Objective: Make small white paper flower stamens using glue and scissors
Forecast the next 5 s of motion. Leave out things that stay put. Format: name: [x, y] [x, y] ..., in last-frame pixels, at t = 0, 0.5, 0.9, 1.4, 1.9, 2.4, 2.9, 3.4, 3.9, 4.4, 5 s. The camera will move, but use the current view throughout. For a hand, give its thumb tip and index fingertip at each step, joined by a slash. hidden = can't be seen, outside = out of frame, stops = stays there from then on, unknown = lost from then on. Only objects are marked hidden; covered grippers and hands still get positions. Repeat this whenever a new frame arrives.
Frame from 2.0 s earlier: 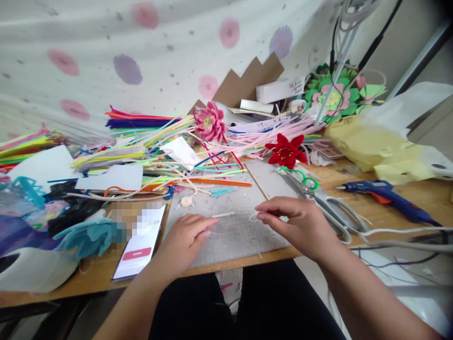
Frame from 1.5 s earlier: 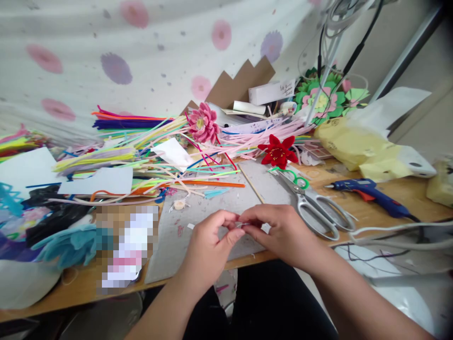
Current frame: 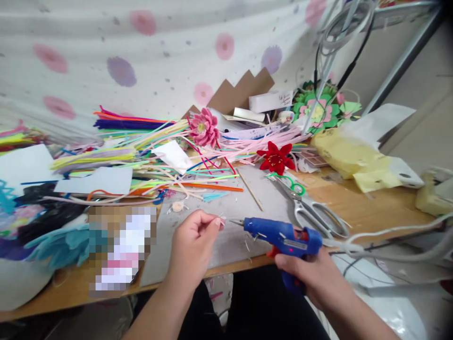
blue hot glue gun: [287, 236] [265, 251] [268, 253] [267, 257] [269, 258] [269, 258] [269, 258] [275, 253] [310, 185] [374, 190] [358, 201]
small white paper-tipped stamen: [222, 221] [216, 222] [218, 222] [218, 222] [219, 221] [218, 222] [218, 222] [215, 223] [211, 223] [219, 236] [221, 236]
left hand: [220, 218]/[220, 225] [214, 219]/[216, 225] [216, 222]/[218, 226] [215, 222]/[219, 227] [214, 222]/[217, 228] [212, 225]/[216, 229] [213, 225]/[216, 229] [210, 224]/[212, 228] [209, 221]/[206, 226] [221, 224]/[219, 230] [218, 231]/[219, 239]
right hand: [275, 254]/[277, 250] [257, 263]/[260, 258] [260, 262]/[261, 257] [260, 263]/[262, 261] [261, 262]/[263, 261] [261, 263]/[264, 263] [261, 264]/[263, 264] [268, 258]/[269, 253] [300, 198]/[304, 198] [368, 195]/[384, 206] [222, 241]/[218, 234]

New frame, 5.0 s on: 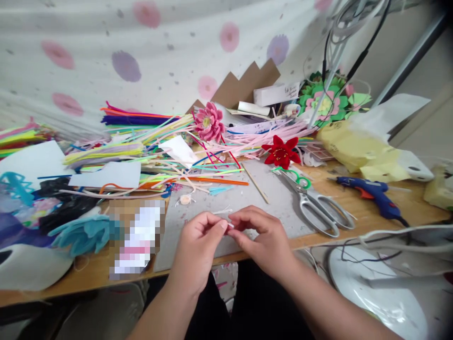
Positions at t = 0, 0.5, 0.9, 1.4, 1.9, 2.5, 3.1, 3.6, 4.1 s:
small white paper-tipped stamen: [230, 225] [230, 228] [230, 229] [230, 229] [228, 227] [226, 231] [223, 232] [208, 237] [158, 206]
left hand: [227, 220]/[228, 228] [226, 223]/[227, 232] [227, 223]/[227, 234] [227, 224]/[227, 234] [223, 224]/[225, 233] [223, 226]/[223, 236] [221, 227]/[218, 236] [200, 230]/[202, 237] [175, 202]/[175, 206]
right hand: [231, 229]/[227, 223] [231, 229]/[226, 229] [233, 229]/[225, 230] [234, 229]/[227, 232] [230, 232]/[226, 225] [230, 233]/[225, 235] [236, 235]/[231, 239] [222, 239]/[218, 243] [249, 216]/[248, 224]

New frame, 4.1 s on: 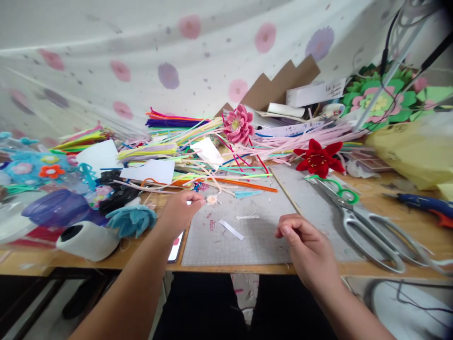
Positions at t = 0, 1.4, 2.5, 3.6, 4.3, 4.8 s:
left hand: [205, 200]/[204, 204] [215, 222]/[216, 219] [212, 224]/[214, 220] [227, 232]/[233, 226] [248, 215]/[248, 208] [247, 215]/[247, 223]
right hand: [283, 226]/[281, 234] [280, 231]/[285, 244] [282, 231]/[290, 245] [262, 224]/[257, 222] [256, 211]/[257, 216] [249, 219]/[251, 214]

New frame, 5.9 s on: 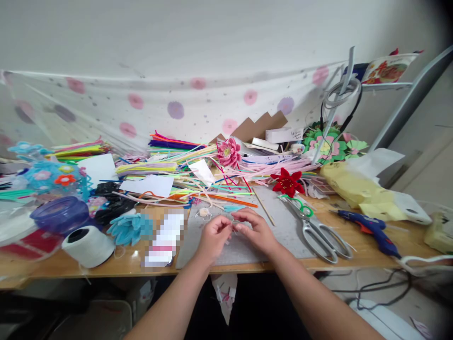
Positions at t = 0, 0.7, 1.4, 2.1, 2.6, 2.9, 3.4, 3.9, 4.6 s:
large silver scissors: [316, 230] [316, 230] [316, 230] [312, 226] [315, 222] [307, 227] [309, 230] stops
thin white stamen thread: [233, 225] [242, 224] hidden hidden hidden hidden hidden hidden hidden
long white paper strip: hidden hidden [226, 243] [252, 250] [251, 246] [251, 247] [235, 259] [236, 268] [253, 251]
left hand: [233, 226]/[232, 229] [236, 225]/[234, 228] [217, 235]/[219, 237] [240, 247]/[244, 254] [238, 249]/[243, 257] [239, 249]/[243, 258] [227, 235]/[227, 239] [236, 248]/[233, 256] [239, 250]/[239, 256]
right hand: [236, 225]/[232, 219] [265, 220]/[262, 222] [237, 276]/[232, 253] [320, 238]/[317, 227] [323, 237]/[324, 225] [318, 238]/[315, 227] [242, 275]/[237, 259] [250, 263]/[243, 261] [254, 243]/[254, 244]

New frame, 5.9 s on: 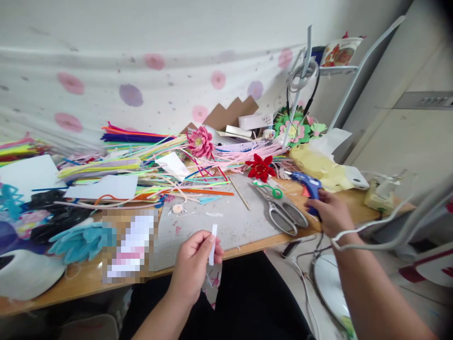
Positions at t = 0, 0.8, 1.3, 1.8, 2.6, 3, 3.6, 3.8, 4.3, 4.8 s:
blue hot glue gun: [309, 184] [246, 251] [246, 252] [247, 251] [250, 253] [261, 226] [325, 196] [324, 201] stops
long white paper strip: [213, 244] [192, 239] [195, 240] [195, 239] [197, 241] [197, 237] [198, 243] [199, 244] [202, 245] [205, 245]
left hand: [215, 234]/[219, 245] [192, 244]/[197, 255] [193, 245]/[198, 257] [192, 247]/[197, 256] [194, 248]/[199, 257] [194, 244]/[199, 255] [199, 250]/[205, 262] [196, 258]/[203, 268] [192, 263]/[199, 277] [203, 248]/[207, 261]
right hand: [296, 200]/[296, 200] [234, 257]/[244, 266] [237, 258]/[245, 266] [242, 258]/[247, 265] [245, 261]/[251, 267] [255, 235]/[260, 238] [321, 192]/[334, 206] [270, 214]/[267, 215] [195, 253]/[199, 249] [220, 235]/[217, 230]

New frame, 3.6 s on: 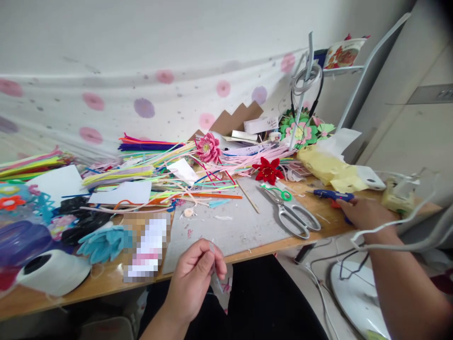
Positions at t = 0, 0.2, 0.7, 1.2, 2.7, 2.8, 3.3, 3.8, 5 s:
thin white stamen thread: hidden hidden hidden hidden [225, 252] [224, 254] [224, 266] [224, 277] [224, 274]
long white paper strip: [212, 244] [214, 244] [216, 246] [218, 246] [219, 254] [217, 255] [218, 258] [219, 267] [217, 268]
left hand: [214, 250]/[219, 262] [212, 257]/[219, 267] [208, 262]/[215, 277] [217, 249]/[221, 262] [216, 260]/[219, 274] [215, 260]/[217, 274] [216, 261]/[217, 277] [216, 268]/[217, 286] [215, 269]/[214, 290]
right hand: [333, 194]/[349, 208] [281, 216]/[278, 218] [210, 253]/[213, 250] [233, 236]/[230, 231] [227, 249]/[219, 252] [228, 252]/[217, 254] [225, 256]/[218, 260] [222, 261]/[222, 264] [219, 261]/[217, 271]

